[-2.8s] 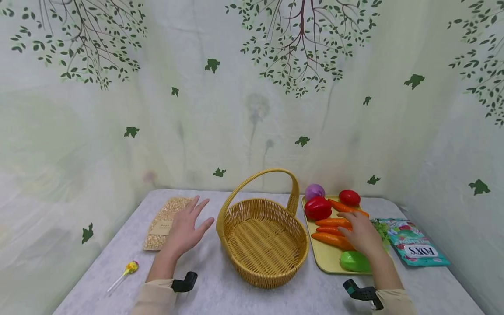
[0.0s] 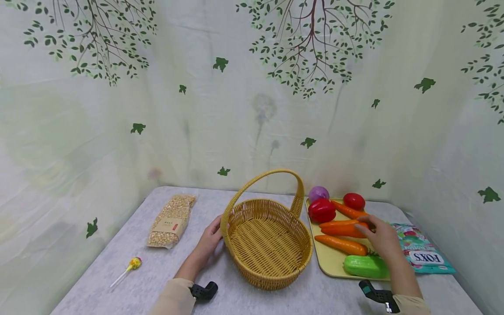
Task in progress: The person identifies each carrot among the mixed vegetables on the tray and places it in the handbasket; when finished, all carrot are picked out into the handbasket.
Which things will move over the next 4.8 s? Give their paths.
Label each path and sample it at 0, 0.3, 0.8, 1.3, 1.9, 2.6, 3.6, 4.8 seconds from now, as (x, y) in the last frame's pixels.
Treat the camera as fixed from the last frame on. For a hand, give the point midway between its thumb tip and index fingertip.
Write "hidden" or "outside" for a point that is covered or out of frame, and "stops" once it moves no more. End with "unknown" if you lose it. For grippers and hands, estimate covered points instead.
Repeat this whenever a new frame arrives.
orange carrot with green leaves: (345, 230) (344, 228) (341, 227) (335, 220) (312, 223) (285, 230) (258, 237) (249, 252)
right hand: (348, 222) (349, 223) (347, 222) (341, 218) (319, 223) (289, 229) (258, 237) (248, 257)

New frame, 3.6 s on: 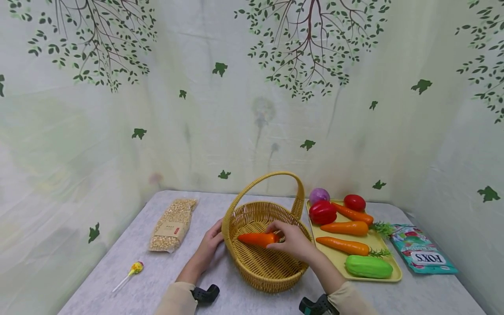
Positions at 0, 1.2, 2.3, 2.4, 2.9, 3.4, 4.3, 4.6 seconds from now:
orange carrot with green leaves: (259, 239) (250, 255) (254, 252) stops
right hand: (259, 239) (250, 259) (259, 232) (263, 229) (296, 219) (316, 225) (341, 243) (342, 243)

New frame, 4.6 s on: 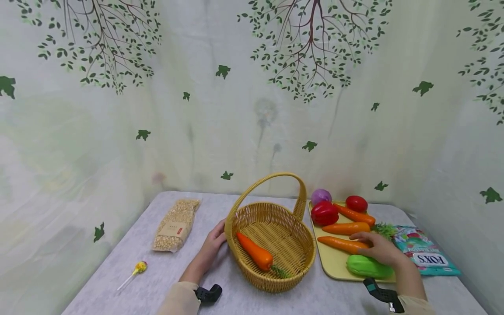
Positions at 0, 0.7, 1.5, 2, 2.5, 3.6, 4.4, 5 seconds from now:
orange carrot with green leaves: (344, 245) (344, 244) (348, 232) (345, 223) (337, 228) (299, 237) (273, 242) (264, 244)
right hand: (344, 244) (344, 244) (346, 233) (344, 225) (336, 227) (302, 236) (273, 242) (262, 247)

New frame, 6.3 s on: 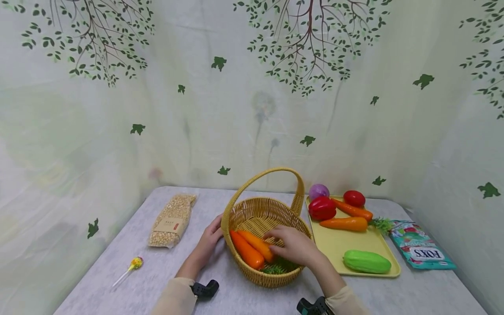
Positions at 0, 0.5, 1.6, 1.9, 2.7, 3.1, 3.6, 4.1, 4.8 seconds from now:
orange carrot with green leaves: (346, 224) (346, 224) (346, 224) (346, 224) (341, 223) (339, 231) (339, 232) (339, 231) (338, 218)
right hand: (259, 242) (265, 224) (327, 208) (334, 215) (341, 224) (343, 229) (343, 232) (340, 230) (338, 219)

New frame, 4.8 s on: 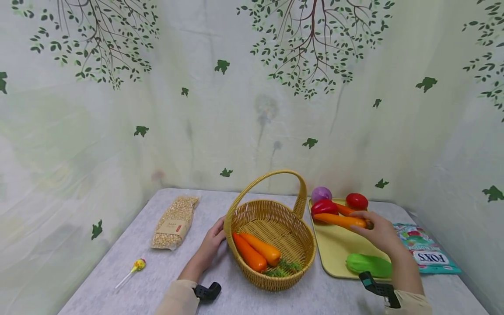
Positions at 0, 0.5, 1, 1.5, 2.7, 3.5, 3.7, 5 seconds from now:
orange carrot with green leaves: (341, 220) (332, 222) (307, 227) (294, 225) (268, 238) stops
right hand: (341, 221) (332, 218) (306, 223) (292, 223) (266, 240) (264, 240) (265, 235) (316, 204)

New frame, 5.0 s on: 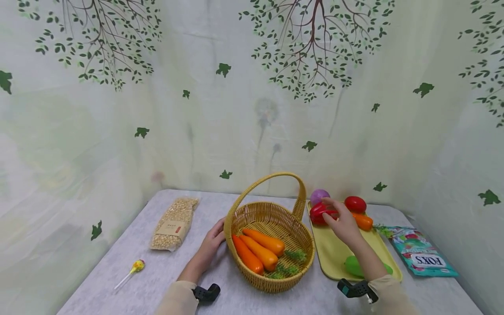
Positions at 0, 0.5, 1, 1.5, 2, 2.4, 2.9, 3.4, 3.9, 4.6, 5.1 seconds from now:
orange carrot with green leaves: (360, 220) (360, 220) (352, 216) (353, 216) (355, 225) (357, 223) (361, 215) (348, 214) (333, 221) (303, 227) (289, 227)
right hand: (315, 207) (337, 207) (349, 214) (352, 220) (354, 226) (357, 226) (359, 219) (349, 216) (336, 219) (305, 225) (287, 225)

